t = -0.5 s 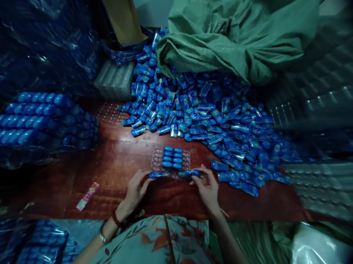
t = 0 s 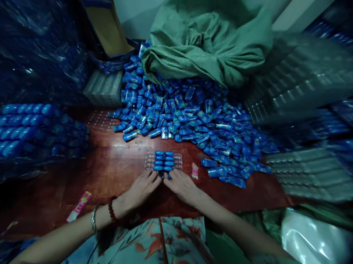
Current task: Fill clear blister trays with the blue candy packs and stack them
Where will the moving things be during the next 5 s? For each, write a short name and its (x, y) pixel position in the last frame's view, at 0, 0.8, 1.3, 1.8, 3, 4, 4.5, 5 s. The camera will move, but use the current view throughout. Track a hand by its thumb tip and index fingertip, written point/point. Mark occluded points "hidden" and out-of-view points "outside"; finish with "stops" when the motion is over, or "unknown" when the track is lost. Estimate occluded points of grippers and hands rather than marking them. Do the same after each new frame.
blue candy pack: (176, 172) (167, 171) stops
blue candy pack: (130, 136) (130, 135) (126, 160) (129, 156) (129, 148) stops
blue candy pack: (208, 163) (205, 161) (190, 182) (169, 180) (167, 177) stops
left hand: (152, 182)/(160, 178) (131, 139)/(125, 132) (127, 162)/(123, 157) (126, 157)/(124, 152) (147, 184)/(152, 178) (146, 179)/(147, 167) (158, 138)/(164, 136) unknown
right hand: (171, 179)/(165, 175) (205, 163)/(203, 156) (194, 185)/(193, 176) (177, 187)/(164, 179) (175, 181)/(166, 177) (196, 177)/(192, 168) (213, 140)/(212, 135) (191, 163)/(189, 155)

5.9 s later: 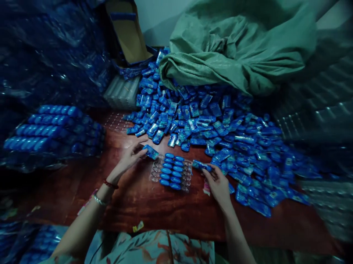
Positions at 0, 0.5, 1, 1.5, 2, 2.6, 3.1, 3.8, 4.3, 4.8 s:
blue candy pack: (138, 153) (138, 153) (138, 153) (138, 153) (138, 153) (138, 153) (138, 153) (133, 168) (152, 165) (152, 165)
blue candy pack: (151, 153) (154, 156) (155, 155) (155, 153) hidden hidden (150, 162) stops
blue candy pack: (202, 166) (203, 170) (205, 166) (187, 160) (186, 160) (184, 165) stops
blue candy pack: hidden hidden hidden hidden hidden hidden hidden (199, 172) (188, 170) (186, 169)
left hand: (147, 149)/(147, 141) (152, 159)/(154, 150) (153, 159)/(155, 153) (150, 157)/(154, 152) (154, 160)/(160, 159) (155, 158)/(161, 159) (153, 160)/(159, 152) (132, 170)/(134, 164) (144, 168)/(151, 163) (154, 168)/(162, 165)
right hand: (204, 170)/(205, 165) (206, 173)/(206, 166) (206, 171)/(205, 167) (195, 165)/(188, 159) (192, 164)/(186, 161) (184, 162)/(181, 157) (193, 156)/(185, 151) (200, 176)/(197, 167) (192, 174)/(189, 168) (188, 173)/(183, 168)

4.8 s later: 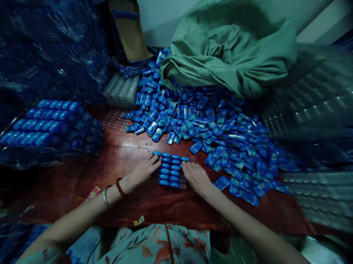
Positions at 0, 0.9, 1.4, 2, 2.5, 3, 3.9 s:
blue candy pack: hidden hidden (135, 172) (152, 166) stops
blue candy pack: hidden (171, 140) (195, 145) (186, 170) (183, 169) stops
blue candy pack: hidden hidden (156, 135) (156, 135) (156, 135) (152, 138) (150, 170)
blue candy pack: hidden hidden hidden (197, 148) (197, 148) (194, 154) (183, 175)
left hand: (155, 164)/(163, 161) (156, 136)/(153, 133) (133, 174)/(129, 169) (148, 171)/(156, 168) (149, 165)/(154, 159) (151, 140)/(149, 138) (144, 176)/(153, 171)
right hand: (188, 168)/(183, 164) (170, 137)/(170, 133) (195, 147)/(194, 144) (194, 175)/(189, 170) (185, 174)/(179, 166) (200, 153)/(194, 150) (191, 180)/(181, 175)

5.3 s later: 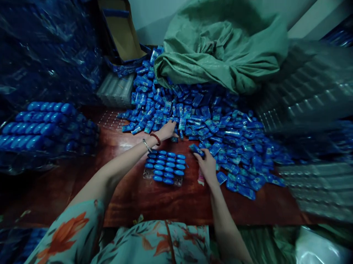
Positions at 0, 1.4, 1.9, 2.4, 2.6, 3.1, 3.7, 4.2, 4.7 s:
blue candy pack: (174, 136) (147, 174) hidden hidden hidden hidden hidden hidden hidden
blue candy pack: (197, 150) (179, 179) hidden hidden hidden hidden hidden hidden hidden
blue candy pack: hidden hidden hidden hidden hidden hidden (198, 149) (148, 146) (135, 181)
blue candy pack: hidden hidden hidden hidden (208, 175) (200, 169) (204, 175) (202, 186) (182, 184)
left hand: (177, 136)/(177, 128) (142, 181)/(151, 172) unknown
right hand: (194, 153)/(197, 152) (178, 183)/(175, 184) (207, 184)/(211, 172) (202, 165)/(213, 156) (222, 178)/(222, 168) (201, 168)/(207, 160) (201, 176)/(207, 166) (205, 189)/(204, 180) (191, 189)/(180, 182)

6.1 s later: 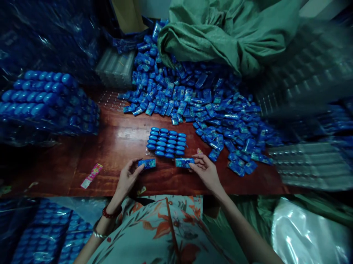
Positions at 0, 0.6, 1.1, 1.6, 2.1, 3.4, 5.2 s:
blue candy pack: (147, 164) (149, 153) (152, 150) hidden hidden hidden hidden
blue candy pack: (185, 163) (180, 158) (179, 159) (181, 157) hidden hidden hidden
left hand: (144, 165)/(142, 160) (142, 160)/(151, 154) (148, 156)/(157, 153) (158, 149)/(159, 134) (173, 144)/(171, 129) (166, 110)/(170, 104) (163, 134)/(154, 122)
right hand: (190, 163)/(193, 158) (191, 163)/(178, 158) (182, 163)/(175, 162) (197, 159)/(196, 148) (213, 146)/(218, 139) (176, 119)/(171, 112) unknown

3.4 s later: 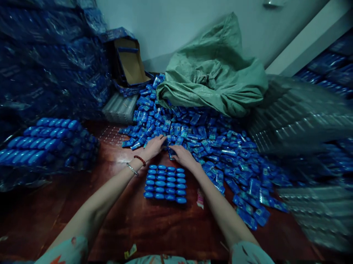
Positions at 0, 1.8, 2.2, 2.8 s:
clear blister tray: (165, 183) (163, 180) (164, 180) (159, 194)
left hand: (163, 146)/(167, 140) (158, 175)/(151, 160) (159, 174)/(152, 160) (140, 184)/(142, 176)

